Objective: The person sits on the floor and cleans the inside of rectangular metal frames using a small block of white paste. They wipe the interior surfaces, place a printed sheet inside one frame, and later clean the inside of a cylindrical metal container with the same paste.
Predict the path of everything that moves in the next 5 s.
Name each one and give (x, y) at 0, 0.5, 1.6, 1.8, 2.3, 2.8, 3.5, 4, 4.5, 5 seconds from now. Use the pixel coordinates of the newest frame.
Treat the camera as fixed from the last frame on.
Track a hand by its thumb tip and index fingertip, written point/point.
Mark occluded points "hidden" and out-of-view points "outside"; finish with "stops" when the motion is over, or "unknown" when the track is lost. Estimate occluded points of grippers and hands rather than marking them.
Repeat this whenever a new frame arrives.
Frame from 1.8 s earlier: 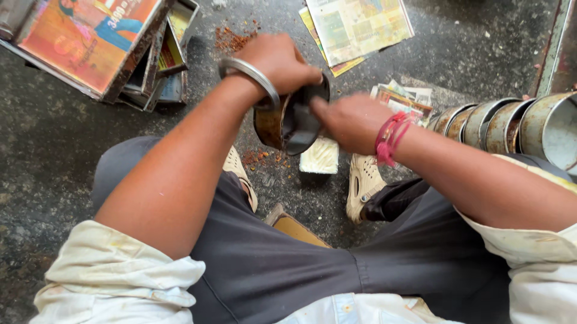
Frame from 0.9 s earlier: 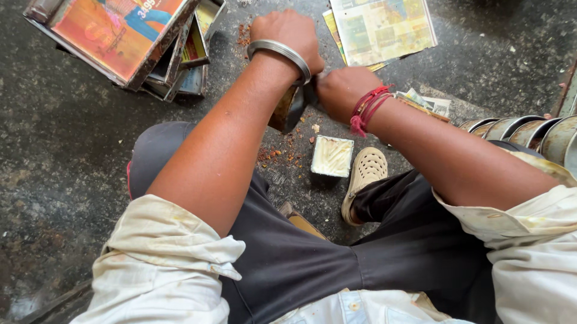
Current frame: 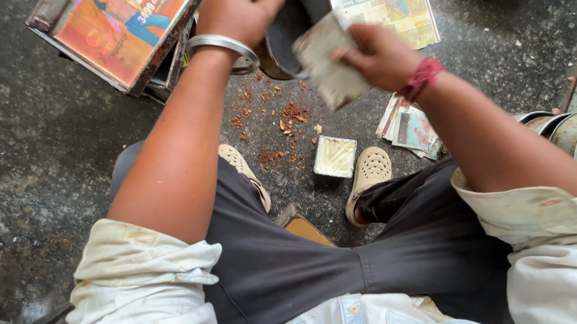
round metal tin: (287, 38) (290, 73) (266, 94) (262, 85) (261, 57) (260, 43) (278, 33) (270, 44) (281, 57) (309, 53)
flat rectangular metal scraper: (330, 61) (374, 28) (323, 83) (329, 67) (306, 73) (314, 57) (367, 22) (368, 16) (303, 78) (351, 28)
left hand: outside/(266, 0) (276, 26)/(286, 31) (270, 51)/(273, 57) (259, 41)/(266, 41) (242, 20)/(250, 21) (230, 14)/(234, 7) (232, 1)/outside (248, 11)/outside (289, 26)/(269, 2) (289, 24)/(275, 38)
right hand: (334, 59)/(337, 56) (377, 10)/outside (313, 85)/(320, 48) (320, 68)/(334, 33) (308, 78)/(324, 40) (310, 70)/(331, 34) (349, 18)/outside (354, 19)/outside (325, 81)/(321, 68) (359, 14)/outside

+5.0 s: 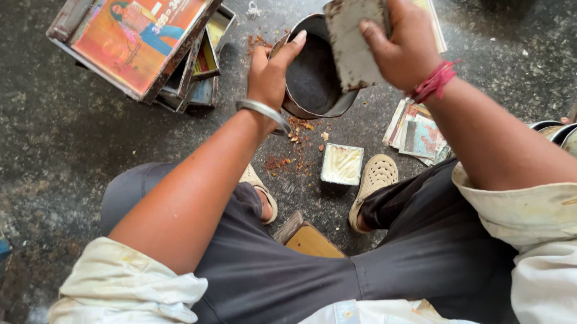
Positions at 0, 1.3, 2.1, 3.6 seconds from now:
round metal tin: (316, 67) (315, 76) (307, 62) (317, 103)
flat rectangular metal scraper: (357, 43) (299, 71) (310, 54) hidden
left hand: (297, 40)/(283, 52) (252, 15)/outside (256, 15)/(291, 10) (316, 65)/(319, 60)
right hand: (365, 30)/(376, 17) (305, 80)/(304, 43) (298, 63)/(309, 30) (303, 107)/(311, 91)

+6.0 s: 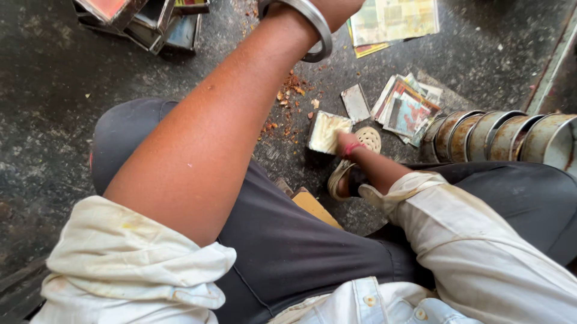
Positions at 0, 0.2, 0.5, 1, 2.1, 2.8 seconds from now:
round metal tin: hidden outside outside outside (390, 1) outside
small lump of white paste: hidden hidden (466, 15) outside (389, 10) hidden
right hand: (338, 142)/(336, 136) (335, 119)/(328, 115) (430, 26)/(445, 26) (466, 0)/outside (401, 39)/(401, 3) (385, 35)/outside

